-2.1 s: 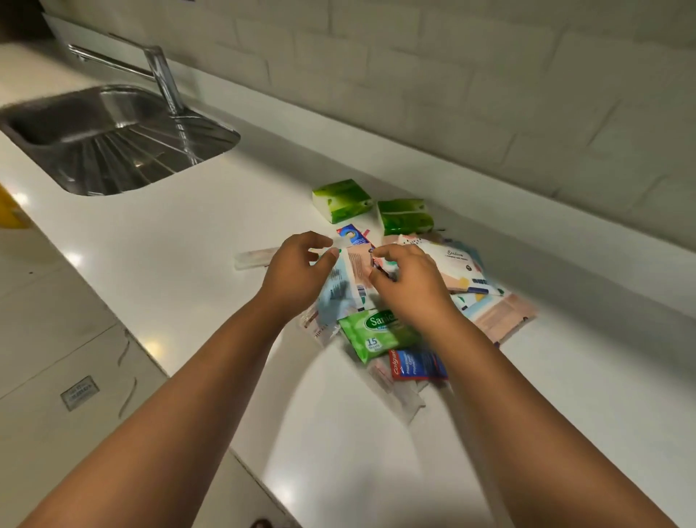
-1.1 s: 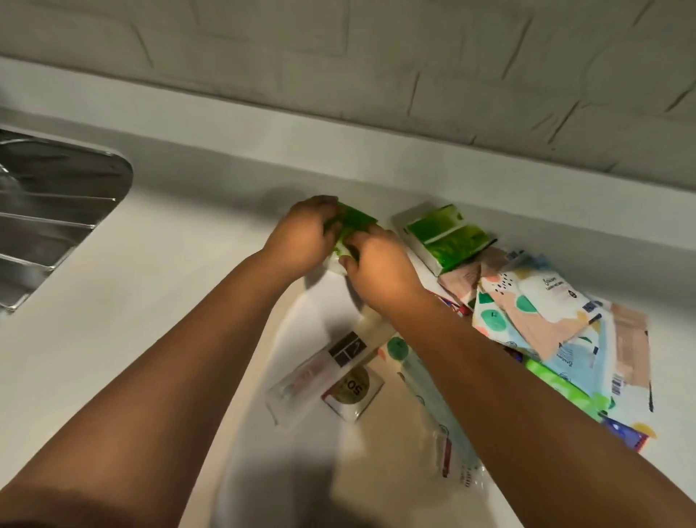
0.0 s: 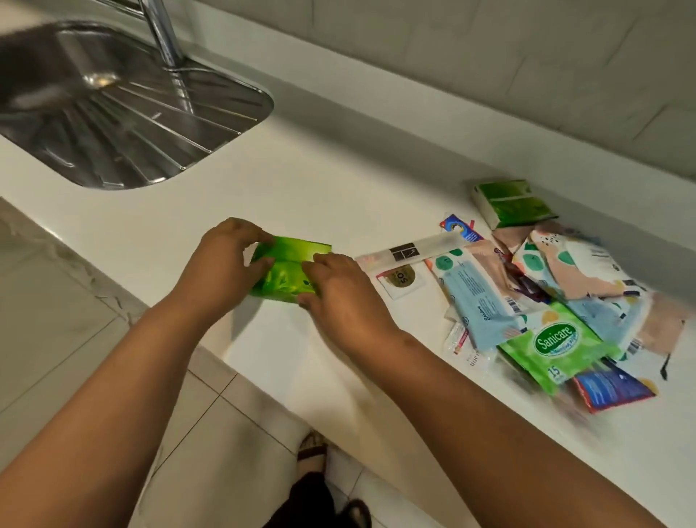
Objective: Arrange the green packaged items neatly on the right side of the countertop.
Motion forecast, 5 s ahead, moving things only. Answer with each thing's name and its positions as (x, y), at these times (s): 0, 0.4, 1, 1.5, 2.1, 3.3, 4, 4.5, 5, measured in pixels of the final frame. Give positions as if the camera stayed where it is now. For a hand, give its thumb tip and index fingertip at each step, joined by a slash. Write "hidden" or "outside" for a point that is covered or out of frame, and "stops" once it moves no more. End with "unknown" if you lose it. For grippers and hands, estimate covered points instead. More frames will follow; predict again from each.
green tissue pack: (288, 268) (307, 313) (383, 370) (513, 471) outside outside outside outside outside
left hand: (270, 259)/(273, 240) (296, 327)/(293, 309) (366, 393)/(368, 369) (519, 517)/(521, 481) outside outside outside outside outside
right hand: (300, 293)/(304, 262) (315, 352)/(322, 314) (378, 425)/(392, 396) outside outside outside outside outside outside

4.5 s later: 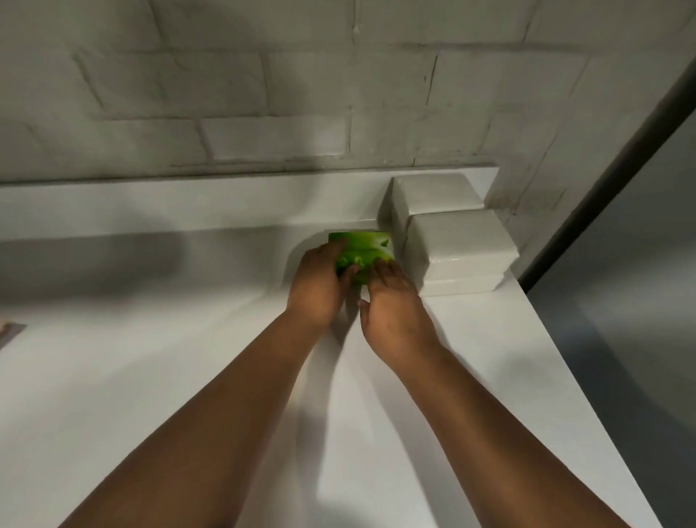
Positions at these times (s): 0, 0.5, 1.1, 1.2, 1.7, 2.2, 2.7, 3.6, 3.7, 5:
green tissue pack: (361, 253) (362, 234) stops
left hand: (353, 266)/(349, 247) (358, 247)/(350, 234) (347, 240)/(347, 226) (342, 239)/(340, 222) (219, 305)/(218, 299) outside outside outside outside outside
right hand: (366, 300)/(371, 269) (368, 281)/(372, 251) (370, 273)/(374, 233) (366, 272)/(373, 232) (248, 329)/(263, 298) outside outside outside outside outside

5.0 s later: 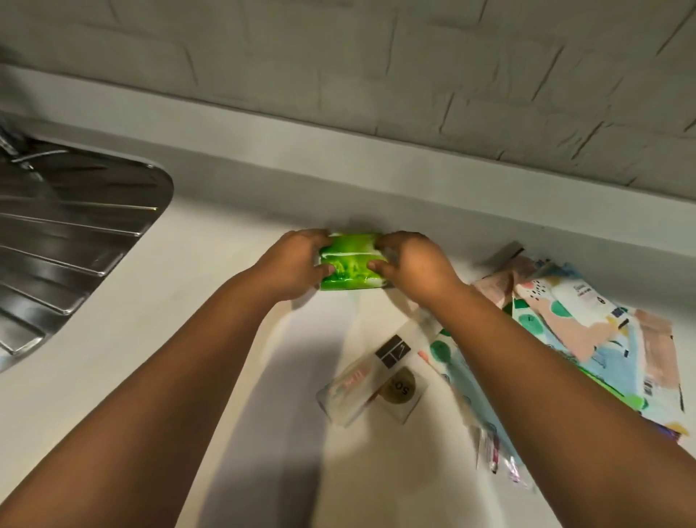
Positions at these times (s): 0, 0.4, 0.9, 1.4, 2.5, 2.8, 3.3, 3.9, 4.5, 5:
green tissue pack: (352, 261) (305, 299) (269, 360) (303, 430) outside outside outside outside outside outside
toothbrush in clear wrapper: (383, 361) (368, 378) (400, 353) (402, 378) (391, 381) stops
left hand: (332, 265)/(332, 235) (278, 317)/(278, 286) (250, 401)/(243, 370) (281, 503)/(274, 462) outside outside outside outside outside outside
right hand: (368, 265)/(376, 249) (326, 308)/(329, 292) (299, 384)/(297, 364) (338, 485)/(338, 451) outside outside outside outside outside outside

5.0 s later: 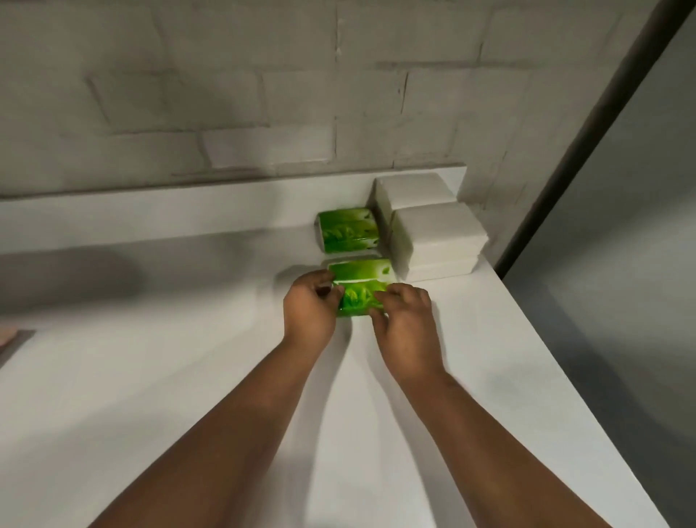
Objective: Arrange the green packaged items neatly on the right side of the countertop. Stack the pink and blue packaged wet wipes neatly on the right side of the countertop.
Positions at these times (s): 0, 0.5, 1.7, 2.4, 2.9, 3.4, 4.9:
green tissue pack: (360, 285) (345, 234) (358, 216) stops
pink and blue wet wipes pack: outside outside outside outside outside outside (205, 318)
left hand: (339, 287)/(332, 275) (315, 231)/(314, 223) (284, 226)/(278, 221) outside outside outside (156, 326)/(156, 300)
right hand: (378, 312)/(379, 299) (367, 253)/(360, 246) (306, 259)/(315, 239) outside/(19, 326) outside outside (211, 316)/(230, 293)

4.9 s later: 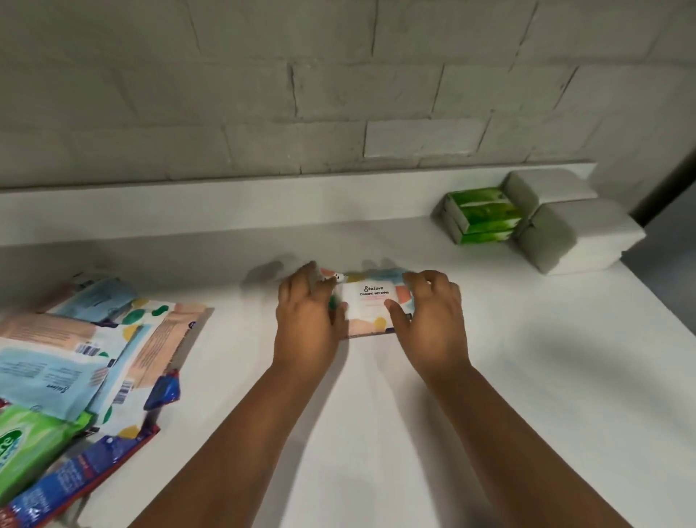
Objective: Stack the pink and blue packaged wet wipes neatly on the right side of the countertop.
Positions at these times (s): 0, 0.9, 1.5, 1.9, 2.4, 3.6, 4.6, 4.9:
pink and blue wet wipes pack: (370, 303) (396, 241) (400, 232) (405, 246) stops
pink and blue wet wipes pack: (147, 365) (147, 365) (147, 365) (147, 365) (169, 334) (326, 341) (408, 238) (403, 231)
left hand: (337, 308)/(335, 283) (391, 247)/(382, 241) (381, 247)/(371, 218) (233, 287)/(217, 270) (157, 376)/(141, 365) (288, 316)/(298, 321) (382, 242)/(380, 242) (385, 229)/(384, 240)
right hand: (391, 301)/(404, 280) (420, 244)/(414, 242) (409, 247)/(408, 236) (268, 312)/(272, 304) (187, 328)/(191, 327) (330, 296)/(339, 264) (437, 239)/(448, 228) (436, 231)/(454, 196)

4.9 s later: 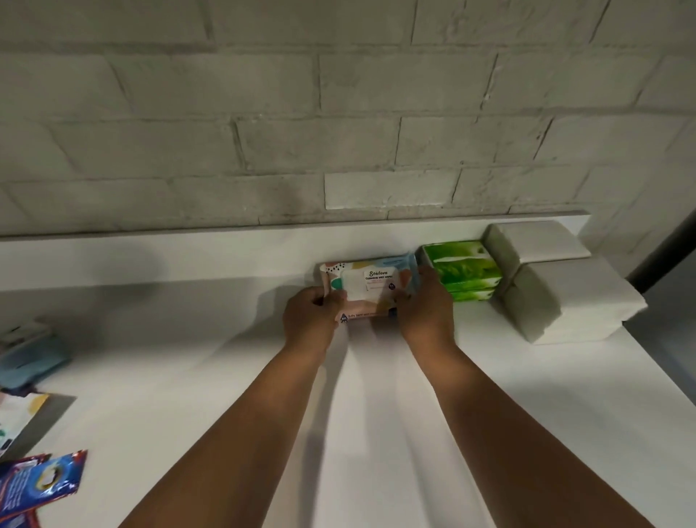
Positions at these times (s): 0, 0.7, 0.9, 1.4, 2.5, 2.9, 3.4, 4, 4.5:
pink and blue wet wipes pack: (370, 286) (367, 282) (367, 282) (354, 288) (354, 288) (354, 288) (354, 288) (354, 288) hidden
pink and blue wet wipes pack: (16, 418) (16, 418) (16, 418) (16, 418) (43, 384) (32, 351) (209, 393) (356, 336) (375, 273)
left hand: (342, 287)/(342, 299) (355, 293)/(347, 277) (354, 295)/(347, 274) (216, 320)/(216, 302) outside outside (73, 440)/(101, 425) (294, 369)/(315, 360) (351, 307)/(353, 296)
right hand: (400, 290)/(422, 251) (381, 289)/(380, 286) (378, 285)/(384, 281) (259, 328)/(274, 313) outside outside (117, 386)/(183, 341) (381, 341)/(375, 338) (400, 289)/(417, 279)

